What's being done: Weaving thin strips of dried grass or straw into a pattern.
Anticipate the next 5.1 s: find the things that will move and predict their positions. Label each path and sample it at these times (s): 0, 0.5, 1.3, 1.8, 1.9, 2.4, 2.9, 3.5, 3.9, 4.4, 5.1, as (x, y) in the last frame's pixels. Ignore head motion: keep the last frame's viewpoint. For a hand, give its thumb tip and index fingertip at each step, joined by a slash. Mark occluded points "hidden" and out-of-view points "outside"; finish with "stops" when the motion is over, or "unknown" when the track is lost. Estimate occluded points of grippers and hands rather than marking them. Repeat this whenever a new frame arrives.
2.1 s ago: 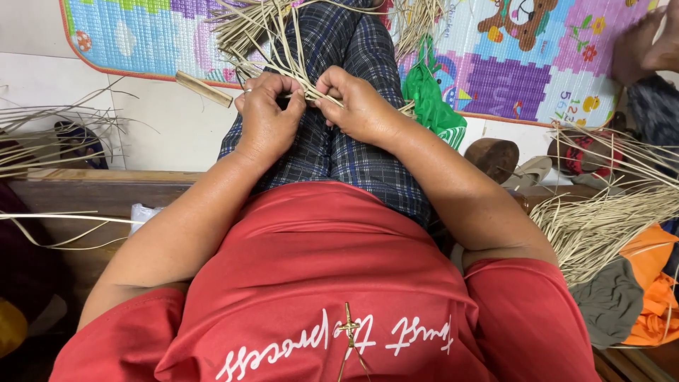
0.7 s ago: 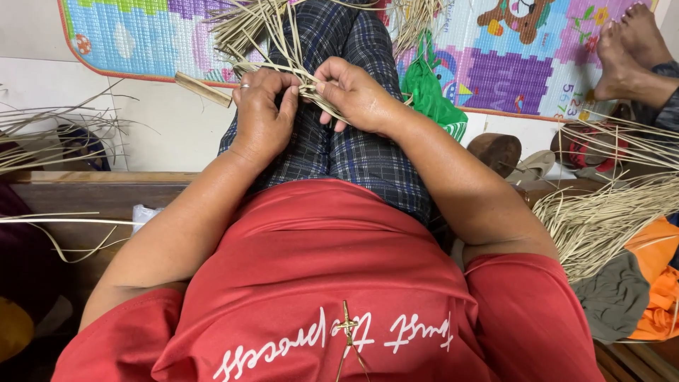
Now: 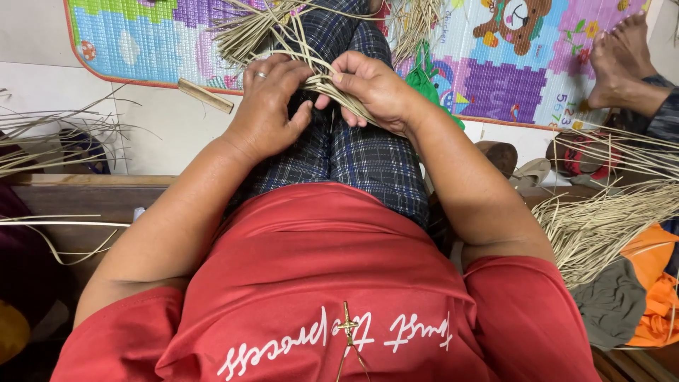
bundle of partly woven straw strips: (321, 84) (331, 78) (339, 92) (340, 106) (340, 108) (338, 106) (332, 102) (322, 90) (323, 92) (324, 91) (319, 99)
left hand: (305, 106)/(309, 70) (319, 97)/(326, 69) (332, 107)/(338, 92) (331, 118)/(335, 103) (333, 121)/(335, 107) (330, 112)/(341, 99) (325, 105)/(320, 100) (324, 101)/(316, 79) (323, 99)/(317, 82) (324, 99)/(317, 85) (316, 104)/(314, 95)
right hand: (335, 76)/(332, 79) (350, 71)/(347, 75) (366, 84)/(359, 88) (361, 101)/(355, 99) (361, 104)/(356, 101) (358, 109)/(351, 104) (347, 104)/(344, 102) (336, 94)/(333, 90) (338, 89)/(330, 85) (337, 89)/(332, 86) (327, 95)/(328, 92)

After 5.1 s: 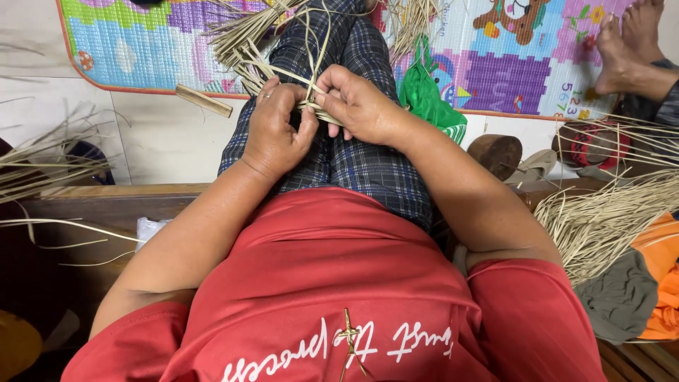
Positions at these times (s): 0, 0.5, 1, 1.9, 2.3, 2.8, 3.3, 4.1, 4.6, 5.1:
left hand: (309, 109)/(305, 100) (310, 111)/(308, 102) (311, 112)/(307, 103) (306, 101)/(306, 102) (305, 104)/(305, 98) (306, 103)/(306, 102) (301, 102)/(298, 103) (295, 105)/(311, 91) (293, 109)/(311, 94) (300, 118)/(303, 100)

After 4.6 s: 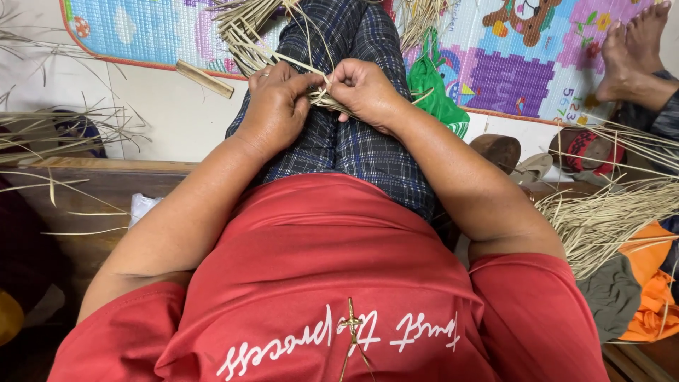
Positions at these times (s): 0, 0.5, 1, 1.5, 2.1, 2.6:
bundle of partly woven straw strips: (319, 97) (321, 98) (323, 97) (325, 89) (337, 87) (341, 83)
left hand: (300, 96)/(319, 82) (306, 106)/(310, 88) (315, 96)/(308, 81) (312, 97)/(309, 84) (326, 87)/(323, 68) (322, 90)/(330, 65)
right hand: (329, 89)/(329, 90) (328, 87)/(330, 89) (323, 85)/(331, 90) (333, 77)/(335, 79) (340, 70)/(339, 69) (357, 54)/(356, 55)

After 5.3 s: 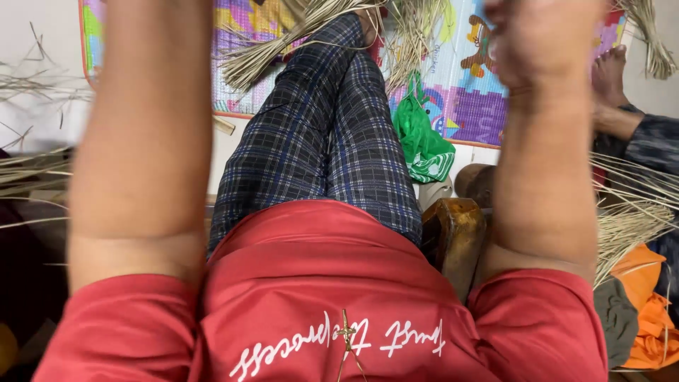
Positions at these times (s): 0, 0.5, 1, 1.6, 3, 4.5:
bundle of partly woven straw strips: hidden (337, 92) (322, 120) (314, 118) (299, 105) (315, 125)

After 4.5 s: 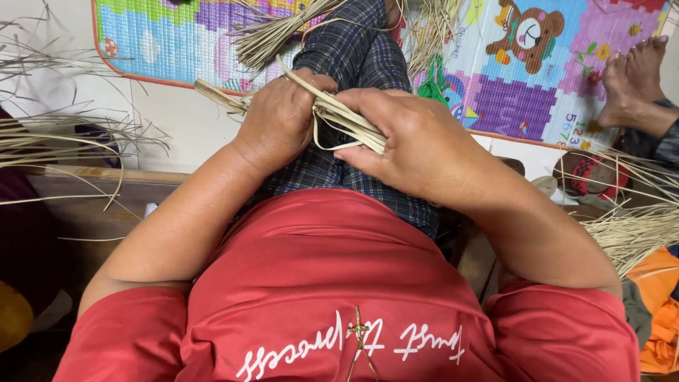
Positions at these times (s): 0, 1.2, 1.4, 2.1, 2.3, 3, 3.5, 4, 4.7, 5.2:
bundle of partly woven straw strips: (331, 109) (348, 127) (347, 132) (344, 137) (344, 138) (345, 138) (343, 139) (344, 136) (345, 131) (342, 129)
left hand: (326, 101)/(329, 83) (348, 134)/(364, 117) (351, 143)/(366, 127) (359, 145)/(363, 138) (358, 148)/(361, 141) (355, 153)/(359, 143) (357, 150)/(360, 144) (357, 146)/(358, 138) (356, 148)/(360, 136) (354, 145)/(361, 129)
right hand: (351, 154)/(337, 102) (377, 140)/(378, 123) (382, 137)/(386, 128) (383, 132)/(392, 126) (375, 128)/(388, 124) (381, 142)/(384, 129) (388, 139)/(395, 140) (389, 141)/(398, 139) (389, 142)/(395, 149) (382, 136)/(385, 141)

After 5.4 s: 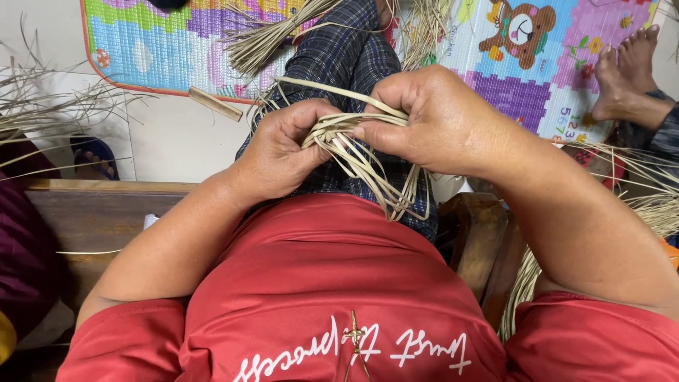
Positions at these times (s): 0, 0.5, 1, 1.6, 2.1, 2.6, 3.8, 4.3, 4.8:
bundle of partly woven straw strips: (330, 131) (329, 128) (324, 128) (322, 129) (316, 126) (320, 131) (338, 116) (333, 110) (341, 94)
left hand: (340, 147)/(347, 131) (339, 140)/(344, 119) (333, 138)/(338, 118) (331, 142)/(336, 121) (336, 134)/(332, 113) (332, 146)/(332, 120) (316, 97)/(320, 81) (245, 76)/(263, 69) (98, 49)/(95, 17)
right hand: (366, 134)/(374, 140) (361, 128)/(362, 129) (364, 127)/(381, 119) (366, 126)/(367, 125) (357, 125)/(352, 123) (369, 127)/(376, 130) (374, 143)/(378, 140) (385, 139)/(395, 148) (403, 134)/(410, 142)

